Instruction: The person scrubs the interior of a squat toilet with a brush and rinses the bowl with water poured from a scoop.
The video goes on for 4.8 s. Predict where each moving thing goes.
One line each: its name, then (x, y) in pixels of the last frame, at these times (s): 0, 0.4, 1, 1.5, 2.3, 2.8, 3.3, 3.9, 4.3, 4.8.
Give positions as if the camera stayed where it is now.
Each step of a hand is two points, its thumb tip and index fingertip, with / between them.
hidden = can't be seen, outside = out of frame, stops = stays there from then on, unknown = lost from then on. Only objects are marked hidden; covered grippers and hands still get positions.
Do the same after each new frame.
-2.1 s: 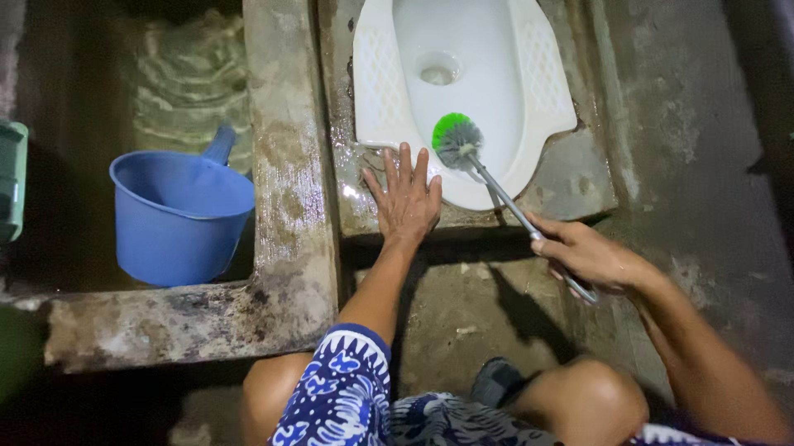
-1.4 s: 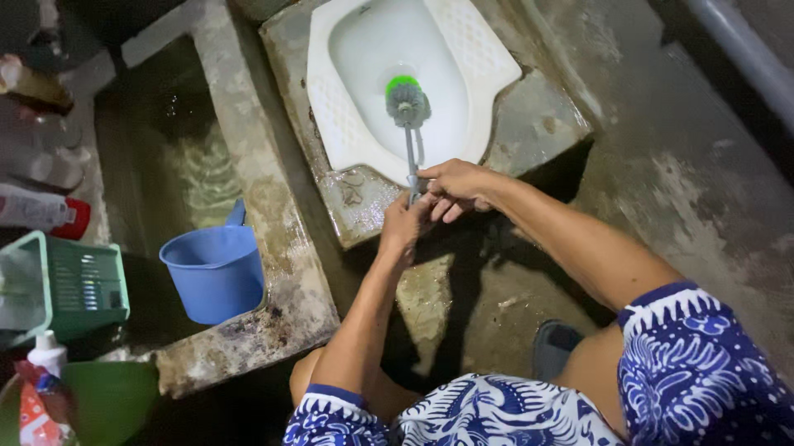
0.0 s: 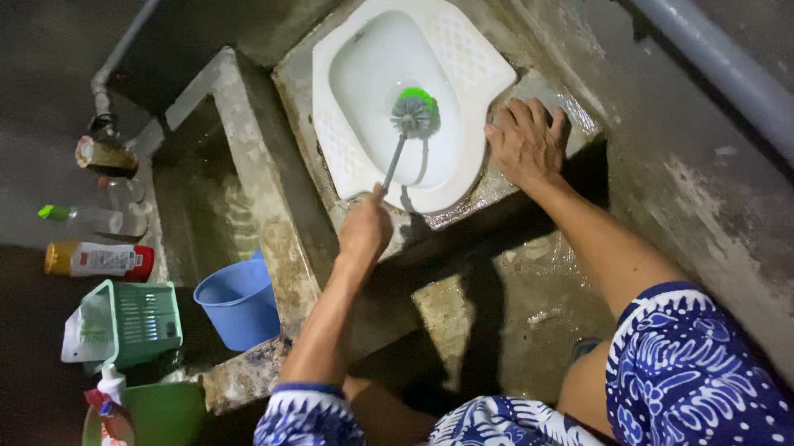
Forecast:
grey toilet brush with green and grey bristles: (401, 146) (403, 188) (408, 184) (411, 185) (415, 158) (418, 176) (421, 168) (399, 89) (354, 110) (398, 77)
left hand: (373, 215)/(379, 190) (358, 269)/(372, 230) (374, 267)/(377, 235) (378, 275)/(381, 237) (390, 234)/(393, 211) (399, 253)/(394, 220) (399, 257)/(392, 231) (401, 150)/(391, 135) (375, 162)/(364, 149) (416, 127)/(404, 115)

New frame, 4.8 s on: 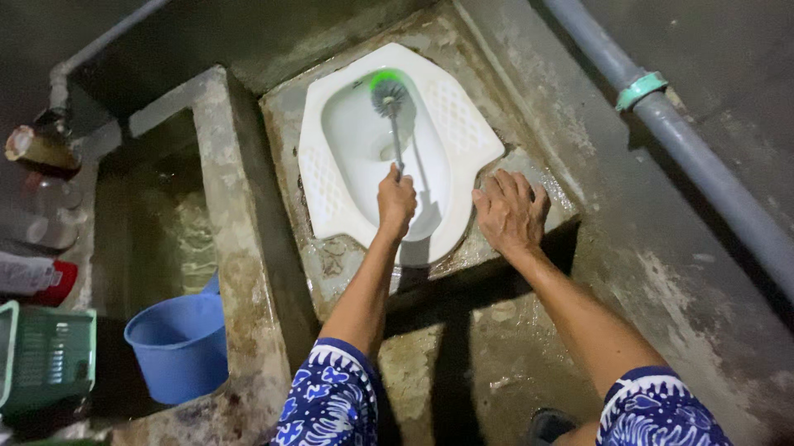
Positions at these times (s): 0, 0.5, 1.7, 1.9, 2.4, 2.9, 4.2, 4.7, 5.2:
grey toilet brush with green and grey bristles: (395, 129) (370, 146) (402, 176) (409, 164) (413, 191) (409, 234) (401, 237) (398, 235) (408, 216)
left hand: (407, 179)/(395, 165) (383, 190)/(374, 180) (392, 236)/(383, 217) (410, 214)/(403, 202) (391, 268)/(384, 243) (367, 332)/(361, 301) (353, 300)/(359, 268) (342, 299)/(347, 270) (366, 285)/(367, 259)
right hand: (478, 195)/(490, 182) (479, 195)/(490, 179) (480, 198)/(491, 190) (485, 196)/(497, 182) (485, 194)/(497, 177) (481, 194)/(492, 182) (492, 192)/(497, 180) stops

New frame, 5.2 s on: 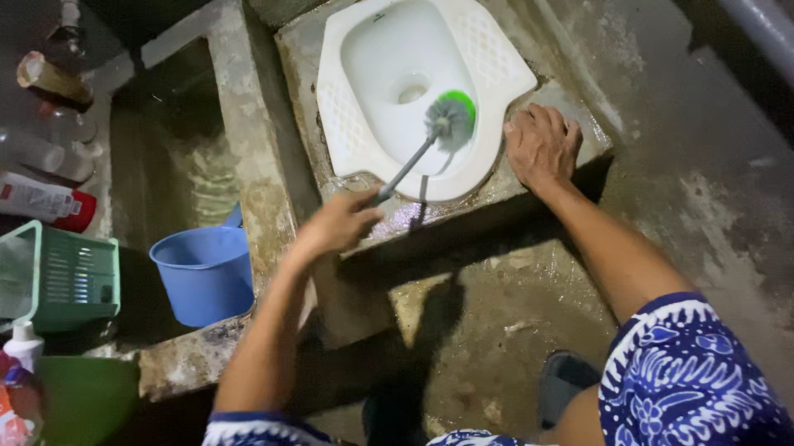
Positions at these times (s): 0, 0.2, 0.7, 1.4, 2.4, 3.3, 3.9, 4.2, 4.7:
grey toilet brush with green and grey bristles: (423, 149) (418, 157) (411, 162) (416, 153) (419, 138) (420, 148) (419, 160) (430, 131) (425, 128)
left hand: (379, 217)/(380, 194) (369, 214)/(373, 195) (358, 220)/(363, 204) (365, 207)/(368, 194) (385, 197)/(396, 179) (387, 209)/(396, 182) (362, 227)/(368, 209) (403, 199)/(405, 177) (401, 195)/(404, 170)

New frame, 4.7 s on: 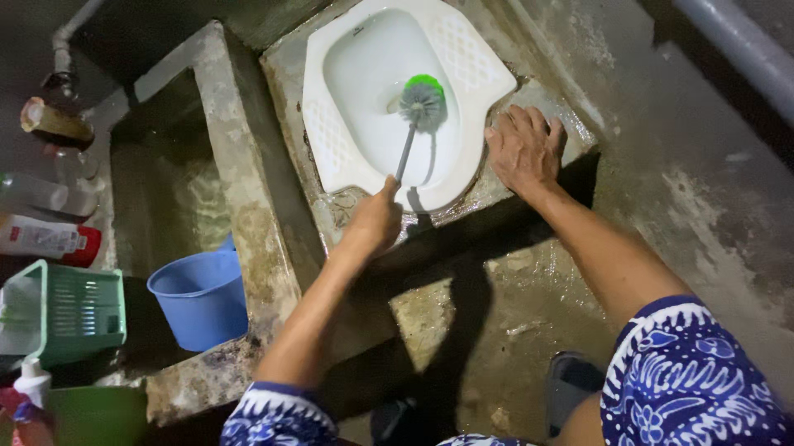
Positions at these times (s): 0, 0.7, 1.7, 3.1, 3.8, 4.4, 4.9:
grey toilet brush with green and grey bristles: (409, 138) (410, 129) (402, 162) (393, 136) (394, 138) (390, 142) (390, 148)
left hand: (391, 205)/(393, 180) (393, 198)/(395, 172) (367, 224)/(372, 200) (381, 182)/(377, 163) (376, 191)/(376, 171) (373, 183)/(372, 174) (364, 193)/(370, 178)

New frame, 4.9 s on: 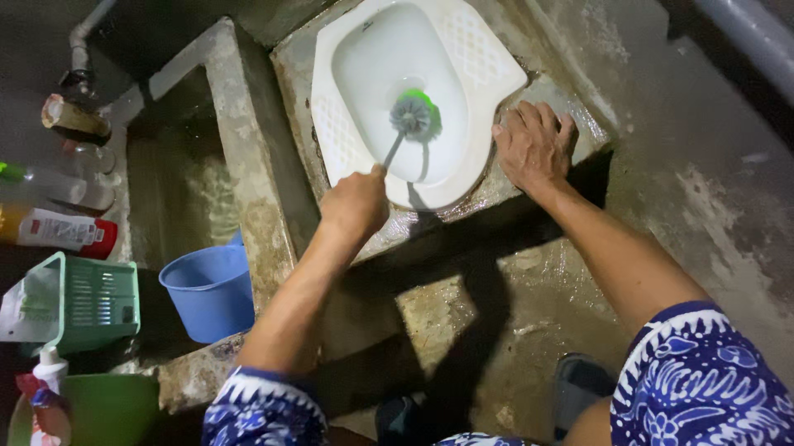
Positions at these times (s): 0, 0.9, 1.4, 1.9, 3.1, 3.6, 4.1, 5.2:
grey toilet brush with green and grey bristles: (396, 145) (400, 157) (397, 137) (401, 134) (412, 136) (419, 153) (412, 171) (407, 154)
left hand: (370, 190)/(376, 175) (375, 213)/(376, 194) (385, 184)/(381, 168) (386, 182)/(385, 169) (395, 192)/(394, 173) (393, 217)/(396, 203) (361, 238)/(364, 222) (388, 206)/(384, 196)

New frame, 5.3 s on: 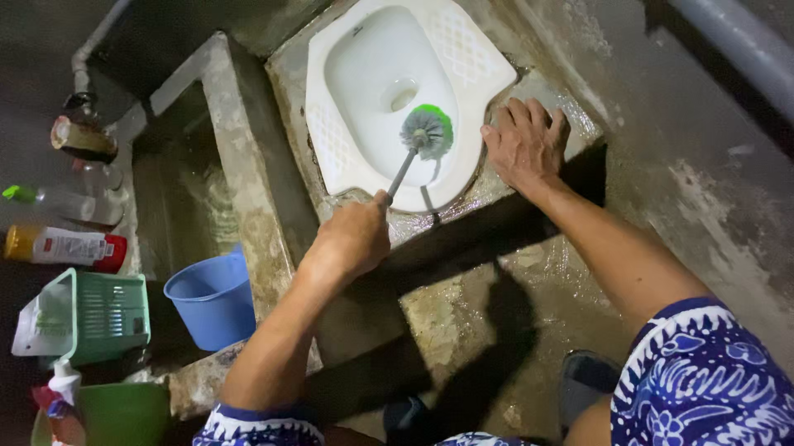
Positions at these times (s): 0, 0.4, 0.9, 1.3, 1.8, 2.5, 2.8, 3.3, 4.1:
grey toilet brush with green and grey bristles: (408, 161) (398, 139) (404, 139) (403, 184) (407, 170) (409, 175) (403, 138) (403, 159) (414, 155)
left hand: (372, 216)/(375, 207) (383, 198)/(381, 180) (394, 191)/(389, 177) (363, 262)/(368, 237) (386, 236)/(384, 214) (383, 238)/(383, 220) (398, 189)/(392, 176) (389, 217)/(387, 205) (455, 199)/(462, 210)
right hand: (489, 130)/(502, 118) (490, 128)/(504, 113) (491, 126)/(502, 111) (489, 129)/(504, 117) (491, 126)/(504, 114) (492, 126)/(505, 113) (493, 125)/(506, 109) (492, 124)/(506, 112) (435, 219)/(444, 183)

